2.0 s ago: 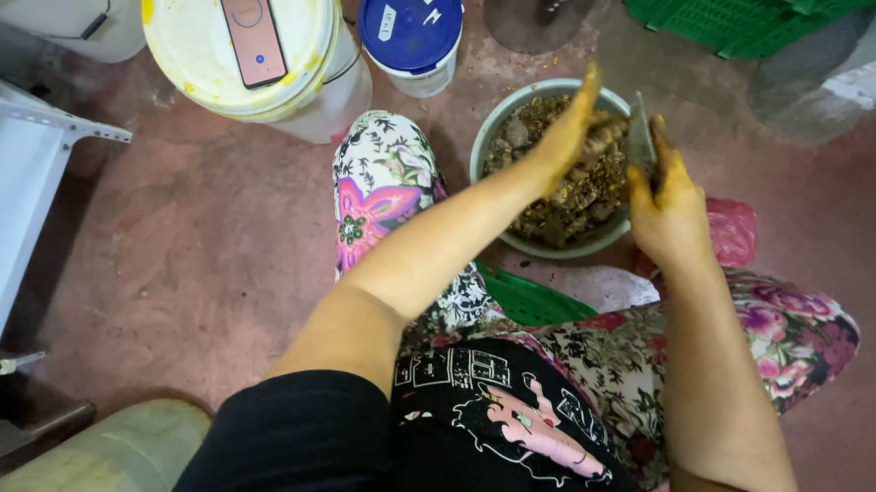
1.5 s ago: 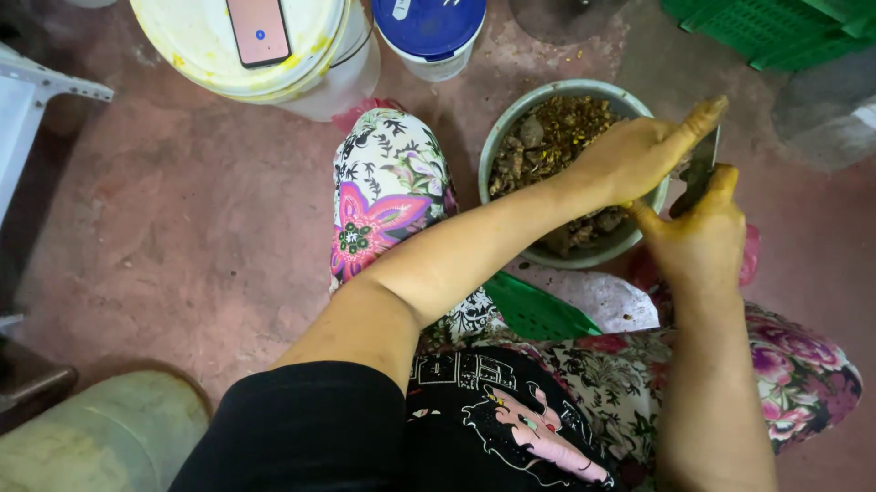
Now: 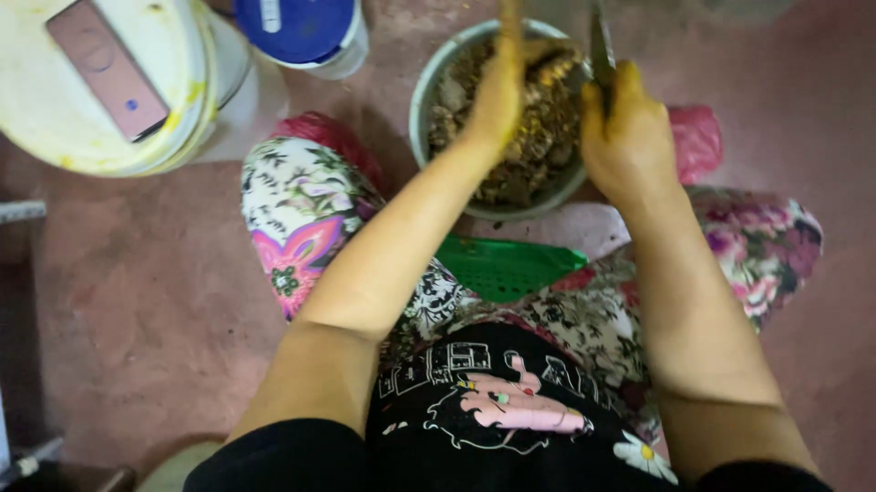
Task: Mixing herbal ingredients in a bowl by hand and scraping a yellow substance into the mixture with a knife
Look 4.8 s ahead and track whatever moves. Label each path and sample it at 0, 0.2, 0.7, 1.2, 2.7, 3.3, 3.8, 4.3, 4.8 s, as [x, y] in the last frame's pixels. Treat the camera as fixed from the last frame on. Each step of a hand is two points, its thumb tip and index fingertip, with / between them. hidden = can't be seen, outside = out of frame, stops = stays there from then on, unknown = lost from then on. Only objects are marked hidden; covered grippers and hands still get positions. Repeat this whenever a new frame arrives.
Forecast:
small kitchen knife: [602, 61] [587, 56] [571, 59] [557, 62] [568, 53] [536, 86] [535, 70] [514, 98] [537, 70]
knobby turmeric root: [545, 71] [541, 78] [492, 41] [523, 91] [546, 86] [522, 76] [525, 75] [517, 80] [525, 74]
left hand: [504, 20]/[567, 44] [497, 7]/[578, 47] outside [466, 12]/[560, 40] outside/[594, 41] [446, 6]/[555, 28] [453, 2]/[556, 31] [451, 13]/[548, 39] [458, 6]/[546, 25]
right hand: [590, 89]/[607, 90] [579, 88]/[598, 91] [515, 161]/[517, 148] [556, 98]/[574, 95] [527, 110]/[584, 78] [521, 108]/[535, 120] [509, 111]/[553, 99] [506, 118]/[535, 110] [519, 110]/[552, 95]

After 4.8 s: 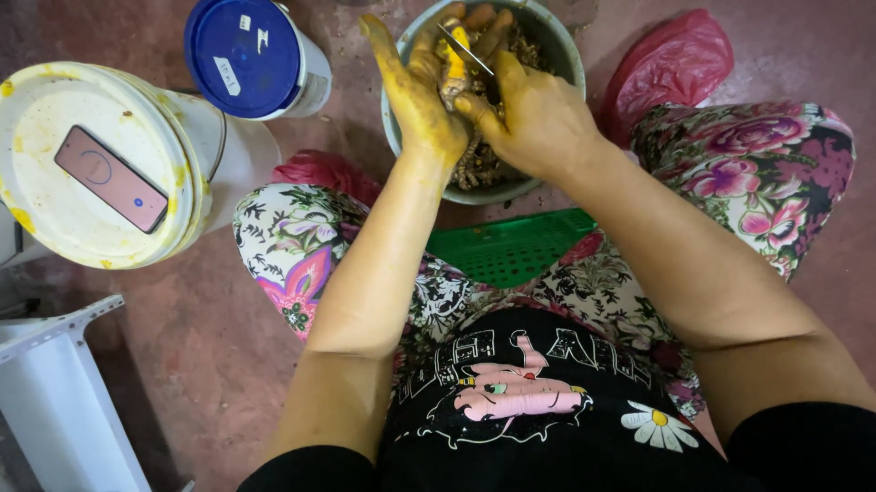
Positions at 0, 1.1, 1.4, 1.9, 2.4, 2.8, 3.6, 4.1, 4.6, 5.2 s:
small kitchen knife: [472, 55] [462, 89] [448, 113] [463, 64] [454, 105] [472, 78] [472, 91] [462, 110] [465, 76] [479, 62]
left hand: [366, 27]/[461, 11] [351, 31]/[435, 15] [348, 30]/[446, 14] [344, 25]/outside [351, 39]/[463, 14] [348, 26]/[474, 4] [357, 24]/[475, 24] [353, 20]/[472, 9] [381, 28]/outside [378, 19]/[495, 16]
right hand: [464, 101]/[499, 73] [471, 123]/[484, 109] [462, 147]/[471, 146] [479, 110]/[488, 91] [467, 143]/[482, 131] [487, 117]/[485, 118] [497, 143]/[504, 111] [493, 146]/[493, 116] [469, 109]/[491, 87] [483, 101]/[502, 86]

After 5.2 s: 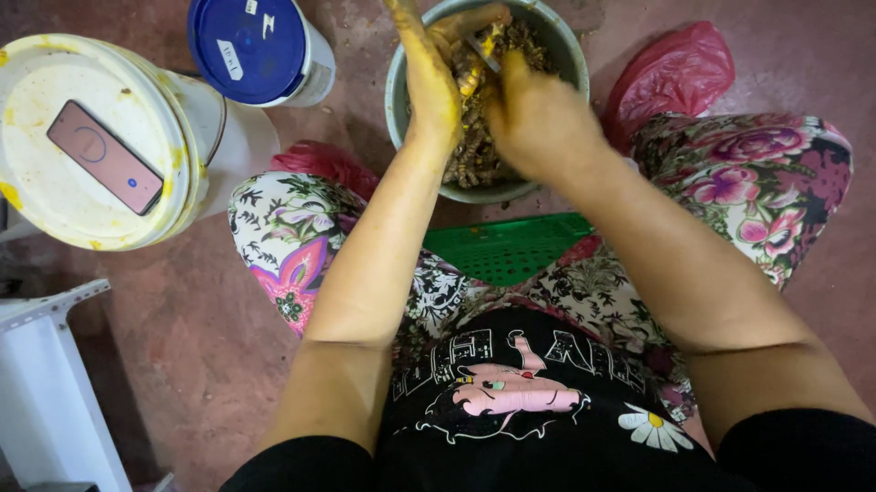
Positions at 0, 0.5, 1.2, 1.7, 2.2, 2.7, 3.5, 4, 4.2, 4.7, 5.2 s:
small kitchen knife: [487, 57] [498, 41] [538, 77] [526, 103] [518, 114] [507, 15] [493, 36] [489, 37] [463, 59] [462, 64] [464, 78]
knobby turmeric root: [474, 64] [471, 68] [481, 54] [494, 39] [461, 47] [466, 52] [458, 64] stops
left hand: [389, 6]/[506, 12] [388, 8]/[500, 8] [406, 20]/outside [461, 26]/outside [376, 9]/outside outside [368, 12]/[476, 8] [371, 11]/[470, 13] [379, 19]/[478, 17] [368, 16]/[469, 12] outside/[482, 11]
right hand: [489, 96]/[509, 83] [504, 83]/[522, 71] [492, 63]/[506, 26] [515, 47]/[512, 55] [486, 70]/[486, 59] [510, 45]/[524, 45] [499, 79]/[514, 65] [496, 69]/[506, 68] [478, 101]/[491, 90] [478, 107]/[491, 91] [462, 121]/[469, 105]

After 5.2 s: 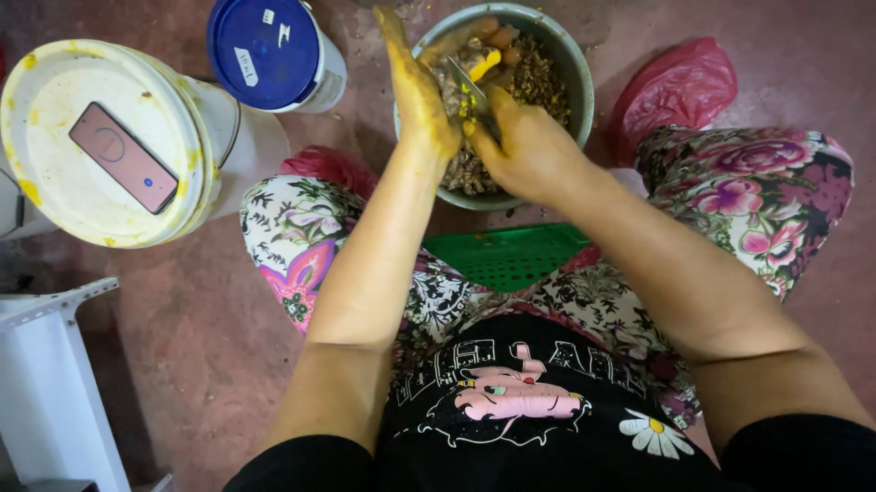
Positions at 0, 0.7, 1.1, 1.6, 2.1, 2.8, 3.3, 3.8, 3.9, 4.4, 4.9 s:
small kitchen knife: [474, 90] [548, 50] hidden hidden hidden [499, 46] [464, 94] [466, 85] [458, 100] [471, 78] [492, 63]
knobby turmeric root: [465, 79] [467, 52] hidden hidden hidden [480, 50] [479, 57] [474, 59] stops
left hand: [380, 12]/[492, 27] [498, 41]/[501, 28] [622, 223]/[643, 133] [522, 246]/[528, 173] [586, 269]/[611, 217] outside outside/[503, 12] outside/[481, 18] [396, 3]/[480, 21] [394, 10]/[475, 19] outside/[497, 13]
right hand: [471, 132]/[478, 116] [532, 70]/[559, 69] [513, 130]/[548, 107] [512, 128]/[552, 108] [542, 51]/[558, 84] [469, 102]/[516, 73] [466, 117]/[494, 108] [463, 116]/[491, 101] [462, 120]/[492, 116] [462, 113]/[494, 98] [470, 109]/[502, 82]

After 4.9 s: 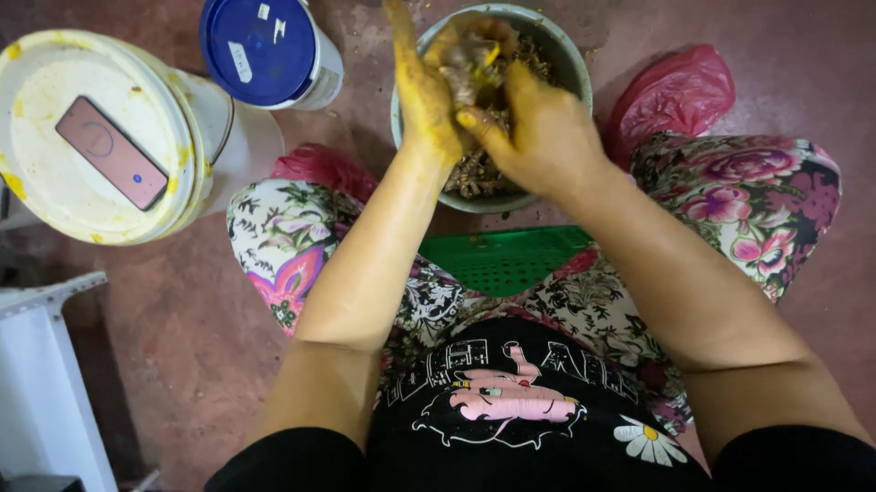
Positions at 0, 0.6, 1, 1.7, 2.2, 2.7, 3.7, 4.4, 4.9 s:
small kitchen knife: [490, 68] [449, 126] [493, 73] [489, 85] [482, 102] [493, 81] [499, 92] [503, 86] [571, 114]
knobby turmeric root: [469, 71] [466, 78] [457, 69] [462, 71] [459, 59] [459, 71] [458, 73] [461, 67] [480, 55]
left hand: [392, 2]/[495, 19] [390, 17]/[489, 28] [378, 6]/[461, 17] outside/[493, 1] outside/[488, 1] [394, 1]/outside outside/[498, 12] outside [488, 57]/[479, 3]
right hand: [467, 115]/[500, 88] [455, 143]/[479, 128] [511, 91]/[504, 56] [501, 104]/[496, 35] [488, 121]/[485, 54] [496, 95]/[485, 32] [497, 112]/[490, 70] [501, 97]/[490, 35] [540, 62]/[543, 9]

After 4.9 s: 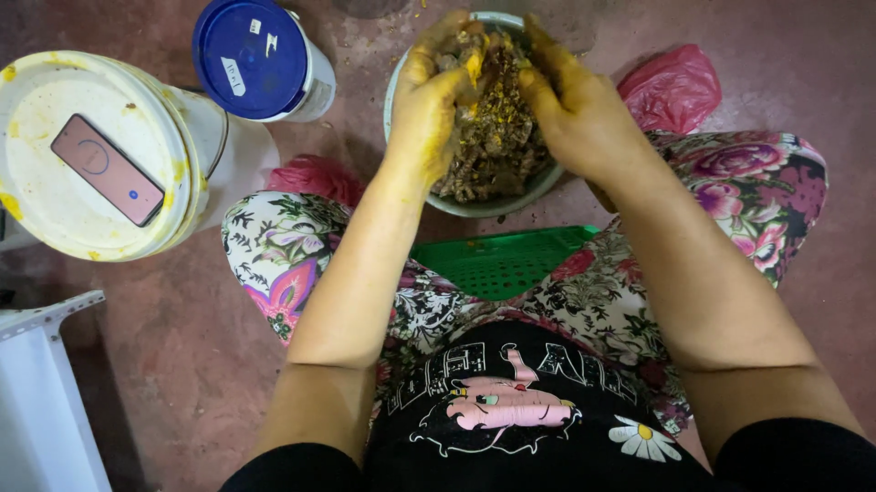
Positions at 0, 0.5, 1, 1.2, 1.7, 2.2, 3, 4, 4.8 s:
small kitchen knife: [558, 123] [536, 94] [554, 145] [553, 139] [552, 159] [558, 131] [548, 71] [514, 102] [513, 107]
knobby turmeric root: [468, 68] [473, 78] [479, 83] [482, 86] [480, 83] [468, 75] [493, 83] [474, 112] [470, 116]
left hand: [475, 70]/[465, 19] [491, 104]/outside [486, 105]/[487, 50] [487, 110]/[486, 55] [481, 109]/[488, 64] [470, 97]/[470, 47] [489, 67]/[511, 67] [476, 52]/[497, 67] [474, 62]/[482, 77]
right hand: [526, 74]/[527, 23] [505, 86]/[500, 33] [505, 92]/[499, 24] [504, 91]/[496, 21] [502, 92]/[496, 28] [533, 77]/[521, 79] [495, 94]/[509, 48] [500, 114]/[512, 25] [501, 118]/[503, 37]

